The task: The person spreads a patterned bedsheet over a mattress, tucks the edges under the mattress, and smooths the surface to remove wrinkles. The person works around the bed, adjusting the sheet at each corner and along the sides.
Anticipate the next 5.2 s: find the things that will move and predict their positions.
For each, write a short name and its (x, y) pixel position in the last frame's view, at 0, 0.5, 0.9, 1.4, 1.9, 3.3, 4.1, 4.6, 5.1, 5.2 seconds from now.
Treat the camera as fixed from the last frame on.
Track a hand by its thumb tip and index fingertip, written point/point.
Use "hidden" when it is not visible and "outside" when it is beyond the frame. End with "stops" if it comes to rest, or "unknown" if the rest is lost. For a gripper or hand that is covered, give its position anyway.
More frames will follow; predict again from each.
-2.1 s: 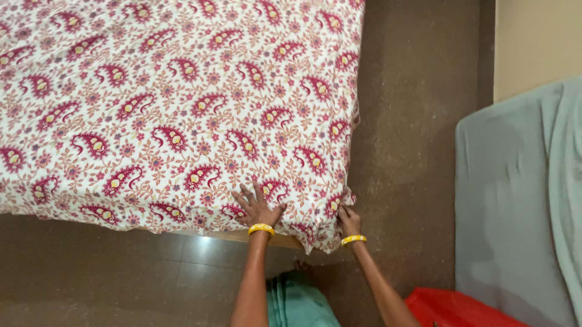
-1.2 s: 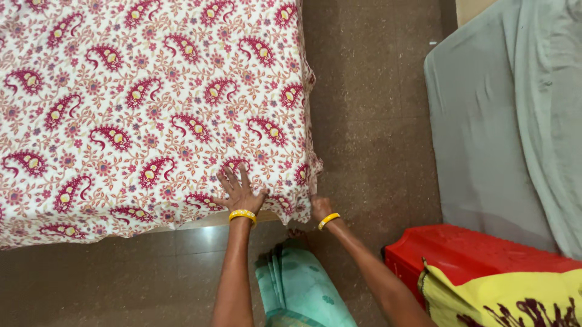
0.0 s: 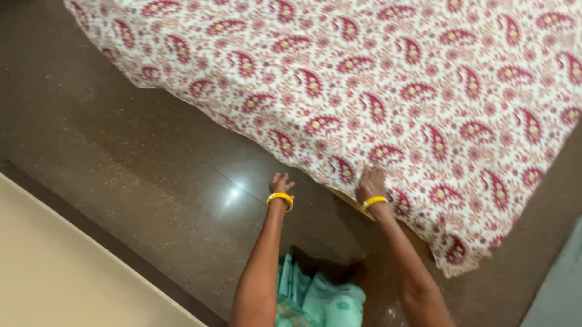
white and red paisley bedsheet: (373, 91) (355, 51) (331, 25) (244, 5) outside outside outside outside outside outside
left hand: (287, 174)/(280, 172) (247, 124)/(244, 123) (206, 107)/(207, 107) (95, 95)/(104, 94) (28, 33)/(41, 32) outside outside outside outside outside
right hand: (360, 180)/(366, 160) (357, 181)/(366, 169) (275, 120)/(287, 122) (144, 94)/(154, 94) (90, 16)/(95, 23) outside outside outside outside outside

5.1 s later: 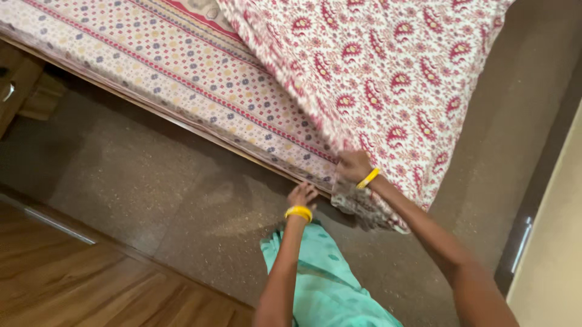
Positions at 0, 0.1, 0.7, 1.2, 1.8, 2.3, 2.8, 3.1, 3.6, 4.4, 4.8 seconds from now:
white and red paisley bedsheet: (382, 86) (386, 88) (383, 63) (351, 84) (328, 92) (341, 90) (340, 104) (315, 117) (306, 132) (317, 105) (311, 61)
left hand: (303, 180)/(306, 180) (317, 165)/(320, 169) (366, 150)/(374, 148) (258, 145)/(260, 139) (250, 152)/(258, 141) (247, 130)/(265, 120) (230, 175)/(233, 158) (192, 199)/(197, 194) (219, 207)/(223, 207) (231, 184)/(238, 188) (178, 91)/(195, 88)
right hand: (336, 163)/(340, 161) (353, 154)/(358, 153) (363, 155)/(364, 154) (334, 167)/(345, 146) (392, 189)/(395, 188) (480, 230)/(476, 230) (501, 258)/(504, 262) (414, 274)/(427, 268) (331, 243)/(336, 245) (230, 174)/(230, 172) (241, 181)/(237, 177)

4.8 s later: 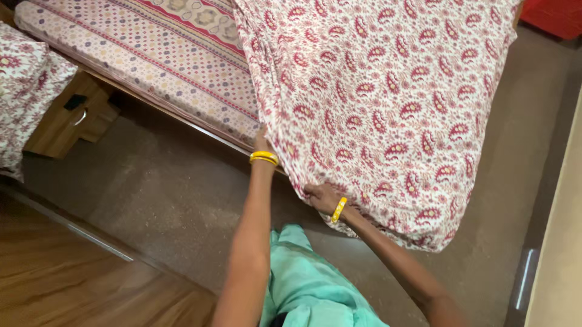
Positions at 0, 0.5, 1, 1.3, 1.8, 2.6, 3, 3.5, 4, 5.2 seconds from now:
white and red paisley bedsheet: (377, 104) (349, 79) (313, 82) (307, 63) (279, 29) (226, 34) (218, 3) outside outside outside
left hand: (265, 123)/(274, 120) (213, 121)/(215, 118) (204, 100)/(217, 98) (178, 50)/(189, 51) (152, 70)/(150, 69) (104, 5)/(121, 6) outside (56, 28)/(52, 20) outside (59, 20)/(59, 23)
right hand: (314, 196)/(309, 194) (257, 159)/(265, 149) (221, 140)/(220, 139) (236, 146)/(236, 146) (140, 77)/(149, 59) (133, 97)/(130, 87) (131, 87)/(133, 83) (36, 26)/(40, 20) (44, 45)/(40, 40) (110, 9)/(126, 17)

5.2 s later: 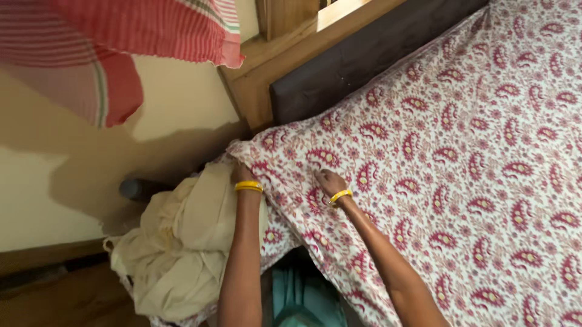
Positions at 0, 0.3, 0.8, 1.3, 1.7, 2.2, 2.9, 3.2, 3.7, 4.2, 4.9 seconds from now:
white and red paisley bedsheet: (455, 177) (393, 188) (367, 194) (364, 177) (363, 170) (362, 169) (351, 162) (347, 164) (344, 170) (355, 174) (363, 173)
left hand: (250, 158)/(246, 156) (207, 160)/(193, 156) (219, 157)/(211, 150) (223, 167)/(211, 163) (212, 155)/(206, 157) (207, 162)/(202, 166) (229, 164)/(216, 160) (222, 157)/(216, 161) (224, 156)/(220, 159) (217, 163)/(219, 164) (210, 166)/(209, 164)
right hand: (316, 173)/(321, 177) (257, 186)/(265, 186) (264, 163)/(264, 166) (271, 142)/(272, 126) (288, 124)/(290, 120) (289, 121)/(289, 110) (271, 125)/(275, 114) (269, 123)/(273, 117) (249, 144)/(256, 132) (243, 140)/(249, 140) (242, 147)/(244, 146)

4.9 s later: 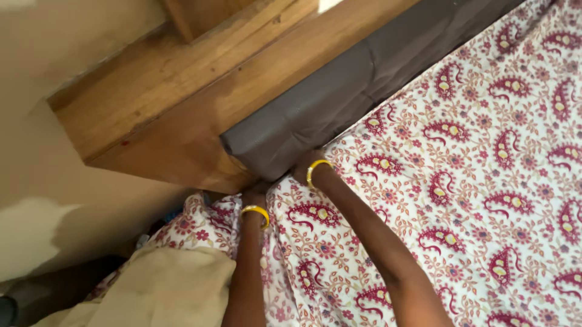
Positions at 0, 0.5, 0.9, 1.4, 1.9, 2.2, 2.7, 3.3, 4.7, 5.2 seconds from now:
white and red paisley bedsheet: (459, 195) (497, 219) (495, 193) (498, 178) (511, 176) (532, 179) (532, 172) (545, 147) (547, 155) (543, 149)
left hand: (262, 191)/(260, 190) (318, 200)/(314, 173) (358, 163)/(342, 130) (360, 157)/(346, 150) (350, 167)/(344, 156) (351, 168)/(336, 137) (347, 156)/(343, 138) (396, 135)/(383, 101) (405, 121)/(397, 89) (435, 114)/(424, 83)
right hand: (296, 170)/(298, 167) (320, 186)/(322, 165) (358, 150)/(367, 128) (346, 143)/(354, 121) (341, 146)/(346, 132) (340, 146)/(345, 131) (377, 129)/(386, 110) (388, 113)/(402, 88) (399, 108)/(406, 93) (434, 82)/(443, 63)

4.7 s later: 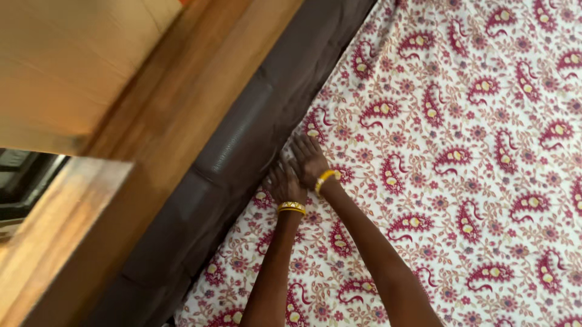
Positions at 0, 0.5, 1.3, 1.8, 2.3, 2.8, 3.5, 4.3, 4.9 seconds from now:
white and red paisley bedsheet: (432, 177) (432, 164) (456, 135) (455, 140) (456, 142) (458, 140) (453, 124) (458, 114) (451, 108)
left hand: (301, 173)/(278, 150) (329, 153)/(306, 128) (339, 146)/(309, 111) (337, 146)/(309, 110) (335, 142)/(315, 112) (325, 128)/(316, 107) (343, 116)/(328, 92) (345, 111)/(332, 84) (350, 105)/(334, 78)
right hand: (291, 162)/(294, 143) (322, 113)/(324, 92) (312, 115)/(320, 91) (306, 110)/(311, 92) (312, 111)/(313, 105) (331, 89)/(337, 69) (329, 78)/(334, 66) (351, 54)/(362, 36) (363, 29)/(369, 28)

